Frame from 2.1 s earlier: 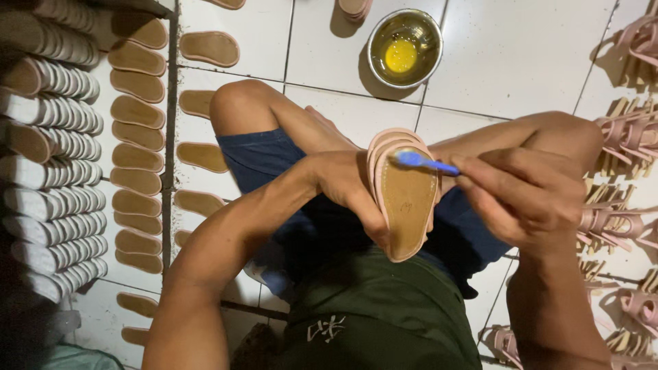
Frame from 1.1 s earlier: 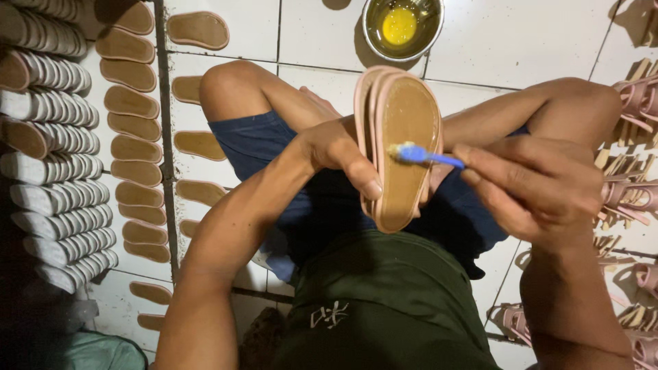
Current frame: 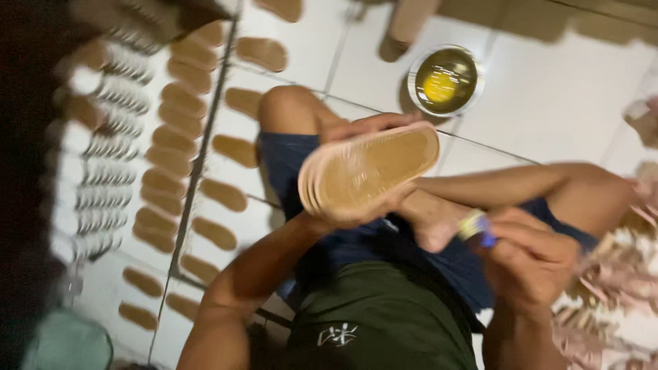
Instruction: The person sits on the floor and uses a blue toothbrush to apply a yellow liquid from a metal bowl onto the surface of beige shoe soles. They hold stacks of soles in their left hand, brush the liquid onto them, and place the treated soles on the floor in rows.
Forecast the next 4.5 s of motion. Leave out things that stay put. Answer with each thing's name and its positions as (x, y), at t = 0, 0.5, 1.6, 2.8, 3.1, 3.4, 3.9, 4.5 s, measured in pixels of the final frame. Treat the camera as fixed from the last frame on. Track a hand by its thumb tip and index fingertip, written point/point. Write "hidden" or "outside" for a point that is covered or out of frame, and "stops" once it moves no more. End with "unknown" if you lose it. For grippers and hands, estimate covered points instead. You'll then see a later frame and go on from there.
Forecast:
blue toothbrush: (481, 232) (231, 175) (115, 238) (136, 267) (155, 220) (143, 186) (387, 86) (444, 77)
beige sole with pink rim: (375, 171) (183, 195) (123, 249) (135, 256) stops
beige sole with pink rim: (368, 171) (165, 226) (93, 312) (120, 295) (109, 290) (171, 223) (321, 163) (321, 119)
beige sole with pink rim: (362, 170) (162, 234) (93, 315) (120, 298) (109, 294) (167, 226) (314, 162) (314, 122)
left hand: (397, 192)/(393, 140) (190, 230)/(182, 211) (100, 296)/(94, 290) (125, 287)/(120, 274) (114, 268)/(125, 263) (191, 221)/(218, 216) (301, 180)/(350, 141) (310, 138)/(338, 109)
right hand: (501, 246)/(486, 230) (264, 185)/(257, 178) (122, 255)/(134, 261) (141, 274)/(144, 269) (159, 237)/(162, 231) (150, 207)/(139, 184) (400, 102)/(396, 106) (468, 95)/(464, 86)

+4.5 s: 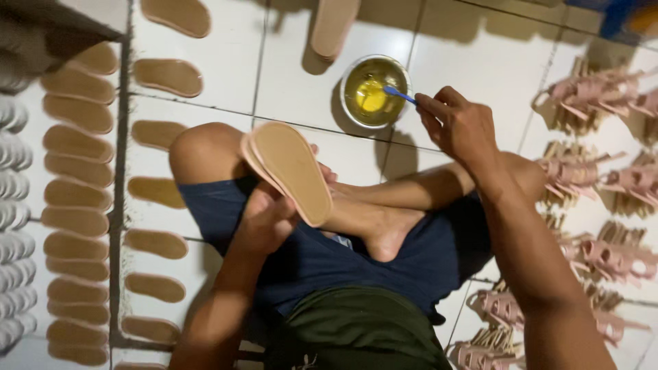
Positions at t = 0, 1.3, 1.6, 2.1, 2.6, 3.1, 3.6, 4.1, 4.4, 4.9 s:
blue toothbrush: (401, 96) (448, 226) (441, 209) (452, 194) (418, 233) (441, 235) (426, 251) (436, 266) (435, 259) (525, 215)
beige sole with pink rim: (292, 173) (419, 259) (378, 226) (399, 243) (426, 237) (416, 241) (420, 259) (412, 258) (414, 248) (393, 183)
beige sole with pink rim: (285, 177) (409, 252) (368, 220) (392, 236) (417, 232) (408, 234) (411, 252) (403, 249) (405, 240) (387, 183)
left hand: (287, 202)/(306, 153) (389, 293)/(418, 198) (403, 238)/(407, 185) (430, 247)/(392, 214) (430, 275)/(443, 202) (412, 278)/(442, 216) (399, 303)/(439, 271) (386, 298)/(432, 277) (387, 284)/(424, 264) (428, 225)/(423, 155)
right hand: (426, 113)/(422, 103) (478, 231)/(474, 221) (472, 229)/(481, 216) (465, 220)/(472, 208) (454, 245)/(460, 234) (468, 242)/(466, 231) (467, 245)/(465, 236) (468, 252)/(462, 248) (472, 259)/(466, 244) (536, 234)/(538, 221)

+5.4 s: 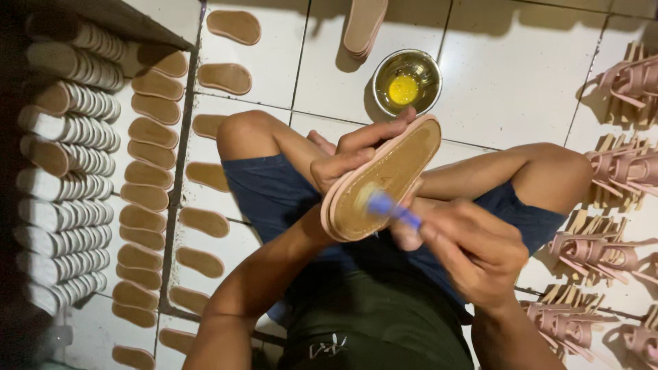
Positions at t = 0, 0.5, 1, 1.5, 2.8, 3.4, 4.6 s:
blue toothbrush: (394, 210) (171, 224) (116, 281) (113, 258) (74, 340) (89, 320) (369, 102)
beige sole with pink rim: (386, 179) (215, 204) (113, 357) (123, 356) (126, 334) (118, 336) (118, 336)
beige sole with pink rim: (378, 177) (204, 236) outside outside (119, 362) (97, 369) (251, 168)
left hand: (431, 191)/(368, 142) (219, 253)/(230, 230) outside/(107, 359) outside (121, 358)/(108, 350) (100, 357)/(87, 352) (244, 177)/(253, 149)
right hand: (433, 230)/(428, 212) (203, 227)/(192, 221) (136, 276)/(134, 273) (130, 257)/(130, 254) (94, 330)/(97, 330) (107, 312)/(110, 311) (382, 114)/(382, 107)

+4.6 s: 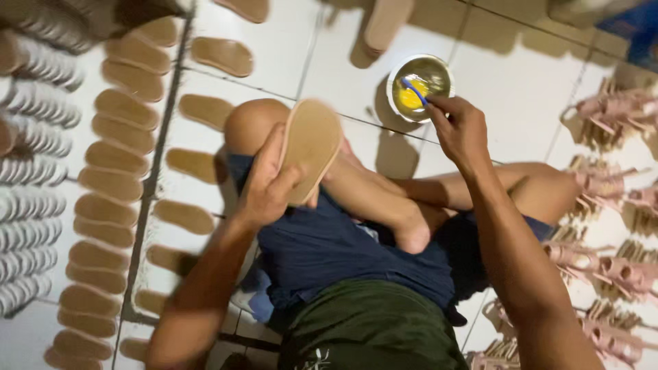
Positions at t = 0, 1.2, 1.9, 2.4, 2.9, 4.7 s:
blue toothbrush: (416, 92) (494, 163) (519, 175) (486, 174) (446, 219) (469, 194)
beige sole with pink rim: (309, 151) (476, 188) (482, 220) (466, 169) (476, 178) (462, 220)
left hand: (304, 160)/(311, 129) (447, 218)/(460, 135) (460, 252)/(482, 165) (494, 188)/(480, 129) (489, 231)/(476, 135) (349, 139)/(452, 223)
right hand: (430, 107)/(429, 99) (529, 175)/(537, 154) (543, 187)/(548, 174) (508, 205)/(517, 185) (485, 225)/(491, 207) (509, 201)/(508, 181)

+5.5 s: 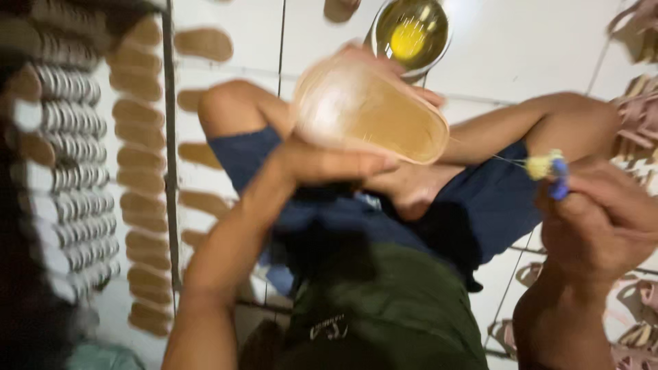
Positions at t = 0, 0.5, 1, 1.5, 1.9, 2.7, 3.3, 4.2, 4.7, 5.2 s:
blue toothbrush: (555, 175) (444, 128) (537, 135) (329, 160) (412, 163) (159, 251) (264, 129) (480, 7) (462, 26) (442, 31)
beige sole with pink rim: (370, 113) (379, 150) (355, 118) (320, 168) (314, 182) (140, 347) hidden hidden hidden hidden
stack of pink-edged beige soles: outside outside outside outside outside outside outside outside outside (394, 95)
left hand: (385, 172)/(411, 103) (413, 154)/(404, 92) (394, 127)/(362, 63) (345, 200)/(332, 138) (318, 216)/(330, 166) (153, 357)/(152, 357) (126, 305)/(131, 304) outside outside (396, 132)/(377, 71)
right hand: (541, 197)/(540, 179) (466, 165)/(469, 147) (544, 162)/(521, 147) (366, 163)/(351, 146) (432, 156)/(426, 137) (181, 246)/(167, 241) (280, 144)/(275, 137) (489, 43)/(480, 26) (476, 56)/(463, 46) (424, 65)/(431, 34)

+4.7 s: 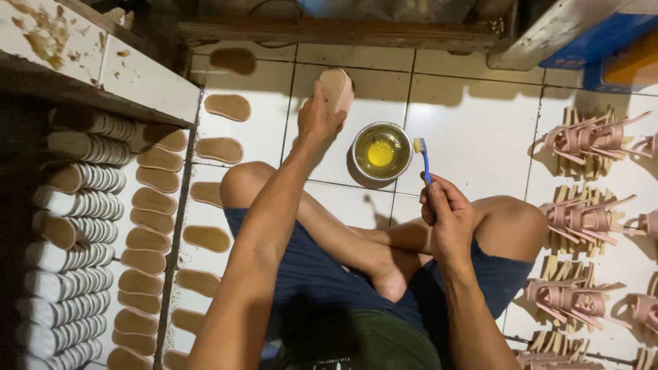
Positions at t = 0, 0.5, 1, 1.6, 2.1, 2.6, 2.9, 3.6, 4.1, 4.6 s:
blue toothbrush: (426, 164) (411, 168) (395, 168) (439, 152) (431, 207) (406, 254) (439, 212) (401, 228) (400, 230) (379, 249)
stack of pink-edged beige soles: (334, 95) (380, 210) (366, 254) (301, 208) (376, 220) (384, 207) (389, 243) (340, 243) (359, 236) (378, 231)
left hand: (346, 114)/(325, 85) (379, 242)/(364, 195) (349, 275)/(387, 251) (286, 229)/(330, 191) (350, 243)/(406, 219) (359, 229)/(403, 201) (365, 272)/(408, 238) (379, 247)/(341, 202) (387, 271)/(390, 199) (384, 281)/(404, 255)
right hand: (438, 186)/(428, 177) (399, 192)/(404, 169) (408, 183)/(401, 181) (457, 161)/(454, 155) (479, 209)/(477, 192) (439, 253)/(433, 238) (465, 220)/(464, 208) (425, 248)/(422, 231) (423, 254)/(418, 234) (426, 253)/(423, 239)

